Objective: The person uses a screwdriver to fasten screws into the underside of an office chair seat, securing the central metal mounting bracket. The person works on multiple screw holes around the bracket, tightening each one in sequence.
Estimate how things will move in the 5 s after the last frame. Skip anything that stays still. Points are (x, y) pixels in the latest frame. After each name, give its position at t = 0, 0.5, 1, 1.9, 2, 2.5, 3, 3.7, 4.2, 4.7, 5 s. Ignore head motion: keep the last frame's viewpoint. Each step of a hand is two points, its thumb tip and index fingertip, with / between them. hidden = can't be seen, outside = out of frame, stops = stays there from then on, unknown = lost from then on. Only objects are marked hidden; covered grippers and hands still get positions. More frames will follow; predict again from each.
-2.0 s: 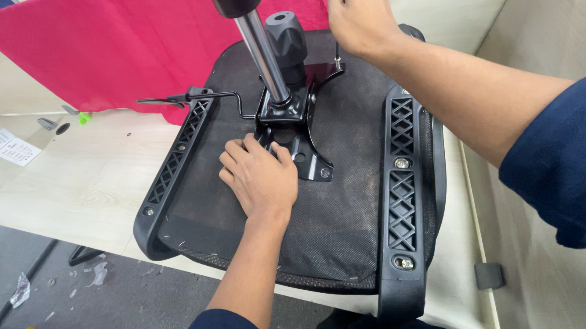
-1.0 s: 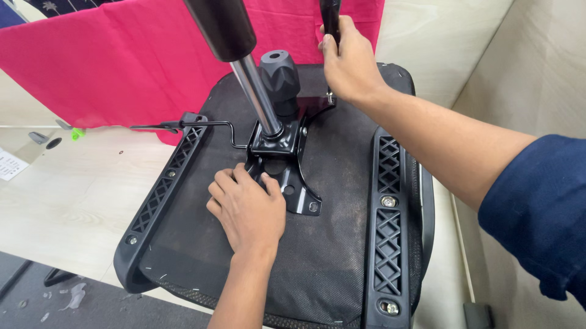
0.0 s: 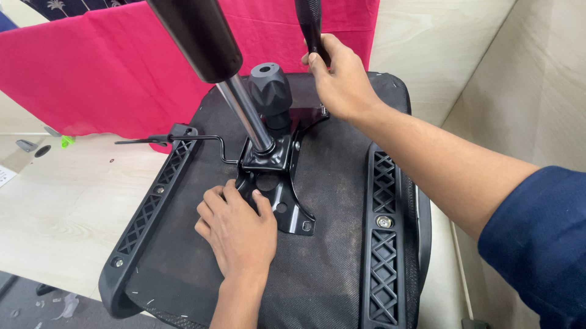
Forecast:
black-handled screwdriver: (315, 46) (299, 52) (317, 145) (322, 168) stops
right hand: (314, 56)/(310, 52) (295, 57)/(295, 55) (304, 144)/(320, 148) (340, 94)/(353, 100) (318, 93)/(334, 94) (319, 105)/(333, 108) (316, 104)/(326, 105) (320, 101)/(334, 106) (320, 102)/(330, 106) (316, 102)/(330, 104) (320, 102)/(325, 105)

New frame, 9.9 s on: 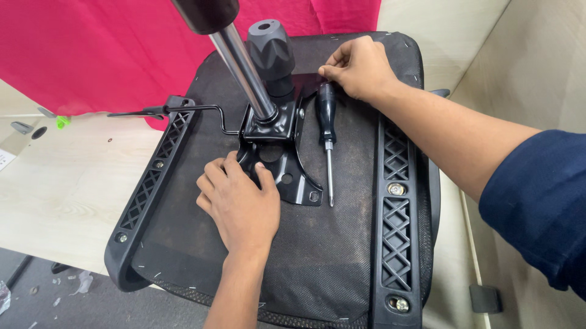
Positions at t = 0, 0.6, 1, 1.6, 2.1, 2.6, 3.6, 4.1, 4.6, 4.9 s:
silver screw: (323, 76) (327, 74) (327, 53) (301, 105) (297, 140) (272, 159) (168, 235) (183, 235) (142, 232) (106, 213)
left hand: (261, 168)/(234, 155) (262, 167)/(235, 156) (263, 172)/(236, 158) (286, 189)/(254, 167) (282, 187)/(233, 172) (273, 194)/(238, 171) (165, 246)/(176, 229) (181, 247)/(188, 234) (141, 238)/(146, 228) (104, 224)/(116, 217)
right hand: (326, 71)/(333, 69) (324, 67)/(323, 59) (330, 48)/(324, 46) (305, 102)/(299, 101) (300, 147)/(295, 134) (273, 168)/(275, 155) (164, 228)/(176, 228) (180, 232)/(190, 227) (154, 210)/(168, 213) (97, 194)/(120, 198)

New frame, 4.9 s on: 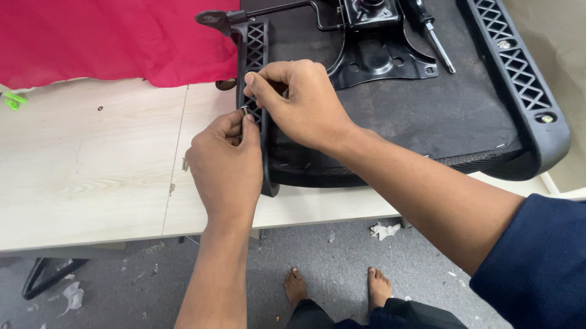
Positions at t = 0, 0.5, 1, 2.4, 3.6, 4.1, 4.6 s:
silver screw: (245, 111) (183, 129) (183, 166) (199, 173) hidden hidden (201, 168)
left hand: (251, 119)/(251, 118) (183, 136)/(190, 137) (180, 173)/(185, 174) (200, 176)/(198, 178) (204, 160)/(205, 165) (222, 116)/(221, 117) (262, 94)/(266, 90)
right hand: (250, 79)/(254, 95) (172, 104)/(187, 116) (194, 161)/(198, 167) (216, 182)/(231, 175) (171, 135)/(166, 128) (184, 89)/(171, 87) (327, 76)/(318, 68)

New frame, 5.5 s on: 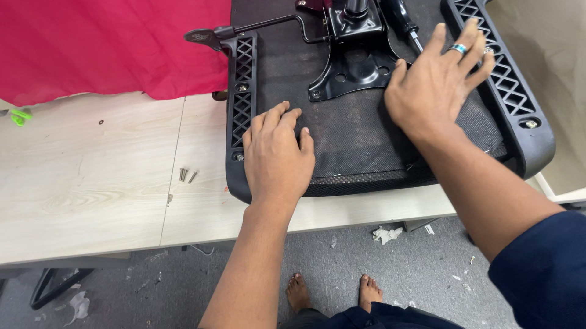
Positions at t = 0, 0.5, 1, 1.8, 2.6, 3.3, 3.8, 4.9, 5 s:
black-handled screwdriver: (407, 27) (407, 27) (407, 27) (407, 27) (400, 69) (284, 74) (258, 30) outside outside
left hand: (304, 131)/(295, 113) (305, 130)/(295, 111) (310, 128)/(292, 113) (327, 133)/(302, 114) (315, 128)/(300, 117) (240, 88)/(229, 76) (240, 87)/(230, 92) (246, 50)/(250, 72) (247, 50)/(251, 76)
right hand: (402, 66)/(448, 27) (406, 58)/(448, 34) (386, 80)/(419, 58) (416, 93)/(451, 85) (388, 50)/(398, 9) (275, 46)/outside (249, 3)/outside outside outside

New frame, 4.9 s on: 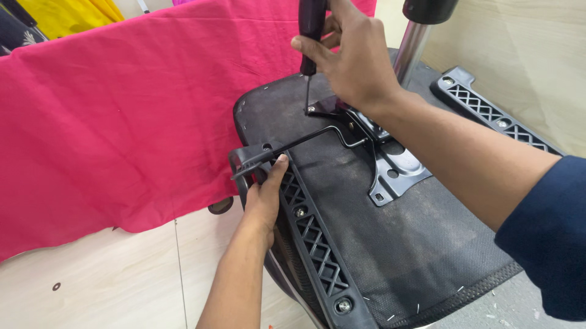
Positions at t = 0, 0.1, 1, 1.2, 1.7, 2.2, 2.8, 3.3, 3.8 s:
black-handled screwdriver: (309, 53) (309, 68) (314, 50) stops
right hand: (291, 42)/(309, 12) (298, 59)/(314, 42) (304, 51)/(311, 50) (302, 53)/(312, 52) (299, 53)/(310, 52) (297, 54)/(314, 55) (295, 55)/(313, 54) (302, 62)/(313, 48) (301, 61)/(313, 48)

